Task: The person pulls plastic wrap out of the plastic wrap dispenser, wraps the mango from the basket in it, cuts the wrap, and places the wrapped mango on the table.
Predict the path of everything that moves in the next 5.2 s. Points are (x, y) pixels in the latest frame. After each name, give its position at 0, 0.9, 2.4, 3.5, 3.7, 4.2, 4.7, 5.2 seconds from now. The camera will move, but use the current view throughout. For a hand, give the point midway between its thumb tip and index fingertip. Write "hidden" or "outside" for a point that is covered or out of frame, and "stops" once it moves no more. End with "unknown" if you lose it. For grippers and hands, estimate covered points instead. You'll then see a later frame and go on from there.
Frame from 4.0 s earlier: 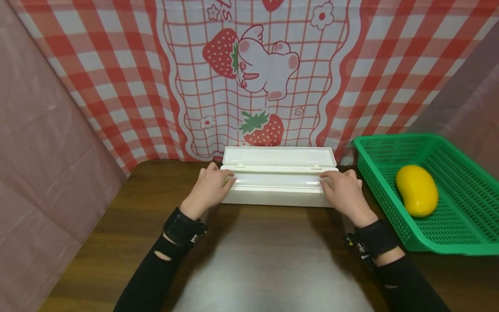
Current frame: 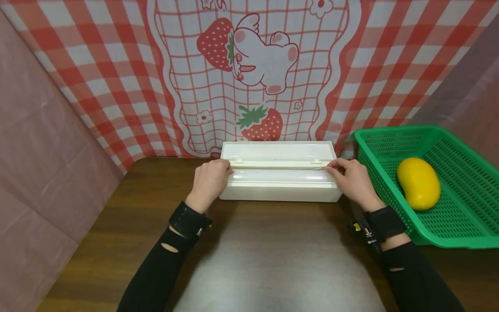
left hand: (236, 171) (238, 169) (232, 161) (228, 156) (228, 155) (227, 153) (226, 150) (224, 148)
right hand: (330, 167) (330, 166) (333, 162) (337, 158) (338, 157) (341, 154) (345, 151) (347, 149)

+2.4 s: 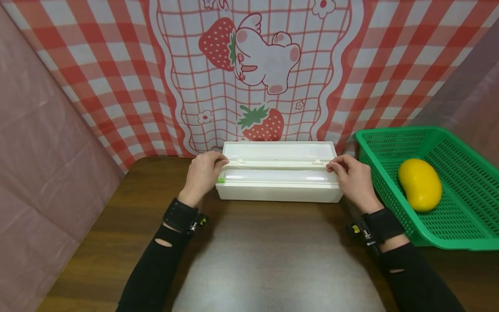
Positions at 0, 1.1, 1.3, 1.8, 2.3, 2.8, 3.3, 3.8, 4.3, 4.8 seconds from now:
clear plastic wrap sheet: (279, 172) (280, 170) (280, 169) (280, 167) (281, 166) (280, 165) (280, 164) stops
left hand: (233, 161) (229, 156) (230, 155) (229, 153) (227, 150) (225, 148) (224, 146) (222, 145) stops
right hand: (334, 163) (339, 158) (340, 157) (343, 155) (346, 152) (349, 149) (351, 149) (354, 146) (357, 145) (362, 143)

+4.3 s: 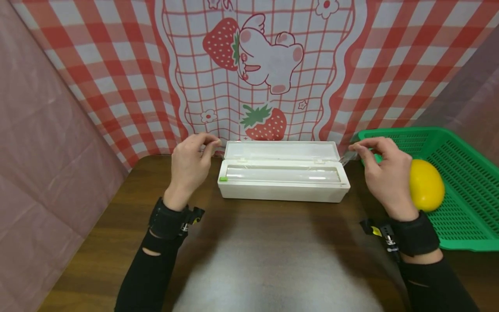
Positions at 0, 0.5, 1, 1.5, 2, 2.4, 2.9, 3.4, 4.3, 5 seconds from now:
clear plastic wrap sheet: (283, 161) (284, 160) (284, 159) (285, 159) (285, 161) (286, 170) (284, 201) (282, 214) (281, 220) (281, 223)
left hand: (224, 142) (224, 141) (223, 140) (222, 139) (221, 143) (220, 156) (222, 205) (227, 235) (231, 244) (233, 247)
right hand: (359, 145) (364, 143) (367, 142) (371, 142) (374, 143) (373, 157) (359, 203) (344, 227) (338, 255) (337, 257)

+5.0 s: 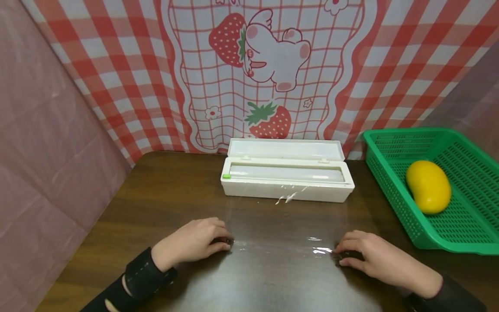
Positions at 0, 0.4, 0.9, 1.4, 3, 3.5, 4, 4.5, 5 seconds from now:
yellow mango: (429, 187) (429, 187) (429, 187) (429, 187) hidden hidden hidden (449, 145) (430, 122)
right hand: (341, 258) (341, 259) (355, 240) (391, 207) unknown

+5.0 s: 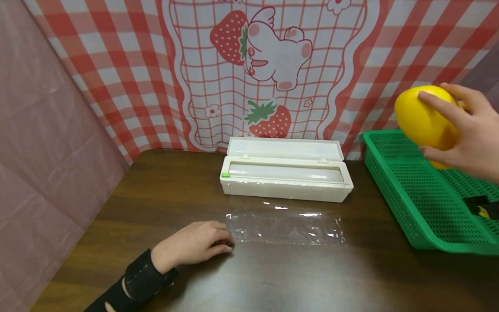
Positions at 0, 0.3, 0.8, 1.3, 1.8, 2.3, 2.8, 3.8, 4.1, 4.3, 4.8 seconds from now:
yellow mango: (430, 123) (378, 146) (322, 179) (290, 201) (282, 208) (280, 210) stops
left hand: (236, 247) (236, 248) (236, 248) (237, 248) (238, 248) (238, 248) (238, 248) (232, 237) (233, 236) (233, 234) (233, 225)
right hand: (428, 123) (377, 154) (325, 188) (294, 208) (285, 211) (282, 215) stops

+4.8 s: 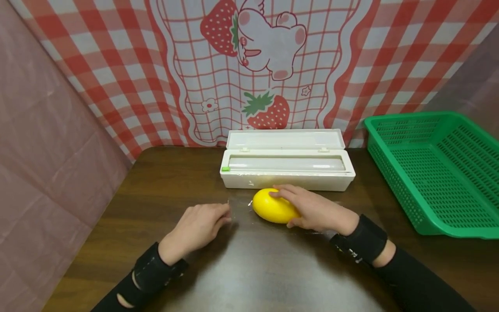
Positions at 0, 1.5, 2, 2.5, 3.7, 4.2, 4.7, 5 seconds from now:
clear plastic wrap sheet: (270, 220) (284, 218) (283, 219) (280, 219) (299, 214) stops
yellow mango: (278, 205) (279, 208) (279, 209) (281, 209) (287, 210) stops
left hand: (233, 219) (273, 186) (273, 188) (277, 192) stops
right hand: (283, 209) (284, 212) (284, 212) (285, 213) (343, 229) (345, 226) (350, 227) (344, 223)

